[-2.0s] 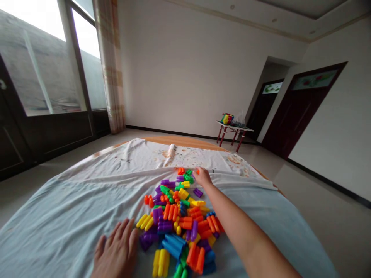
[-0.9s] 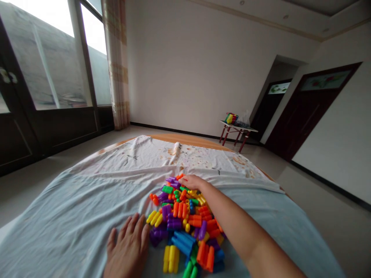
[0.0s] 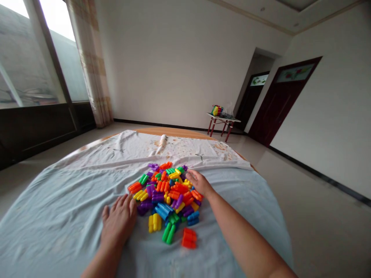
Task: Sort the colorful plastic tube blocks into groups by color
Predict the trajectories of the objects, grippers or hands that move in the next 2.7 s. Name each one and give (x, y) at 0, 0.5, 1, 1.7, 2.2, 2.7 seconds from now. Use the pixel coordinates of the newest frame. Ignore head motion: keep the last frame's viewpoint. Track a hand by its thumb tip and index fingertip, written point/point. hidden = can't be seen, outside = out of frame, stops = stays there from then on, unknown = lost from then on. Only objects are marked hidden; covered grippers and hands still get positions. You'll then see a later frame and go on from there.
blue tube block: (193, 219) (193, 219) (193, 219) (193, 219) (193, 219) (200, 213)
right hand: (187, 176)/(186, 172) (194, 194)/(193, 185) (196, 204)/(195, 195) (209, 195)/(204, 193) (207, 212)/(202, 209) (201, 227)/(202, 215)

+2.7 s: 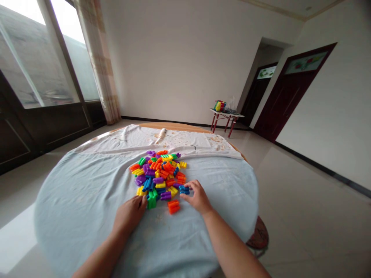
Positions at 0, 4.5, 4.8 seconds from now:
blue tube block: (184, 189) (200, 158) (197, 159)
left hand: (147, 198)/(144, 208) (139, 181)/(139, 187) (140, 181)/(140, 187)
right hand: (182, 196)/(184, 188) (199, 161)/(201, 159) (195, 159)/(198, 157)

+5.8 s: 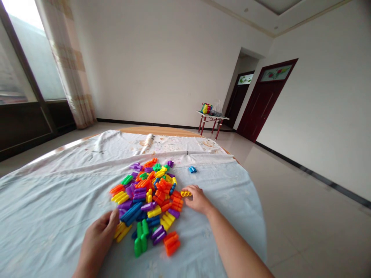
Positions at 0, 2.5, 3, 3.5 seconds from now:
orange tube block: (177, 196) (210, 169) (213, 167) (214, 167)
right hand: (188, 200)/(182, 192) (211, 173)/(208, 168) (216, 171)/(212, 166) (198, 178)/(196, 176)

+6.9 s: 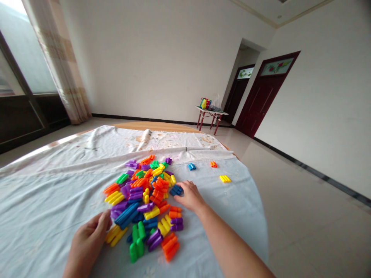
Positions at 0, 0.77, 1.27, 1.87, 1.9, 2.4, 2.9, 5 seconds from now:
blue tube block: (176, 191) (182, 190) (187, 186) (195, 173) stops
orange tube block: (161, 185) (161, 185) (161, 185) (161, 185) (161, 185) (161, 185) (162, 185) (217, 168)
right hand: (175, 197)/(175, 186) (187, 196)/(180, 186) (188, 191)/(184, 182) (198, 177)/(194, 172) (197, 177)/(194, 172) (199, 176)/(195, 172) (165, 193)/(161, 181) (216, 170)/(217, 169)

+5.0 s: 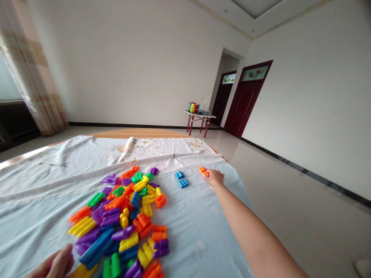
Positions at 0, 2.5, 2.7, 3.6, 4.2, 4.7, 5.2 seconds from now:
right hand: (206, 176)/(207, 175) (187, 200)/(184, 194) (183, 208)/(181, 202) stops

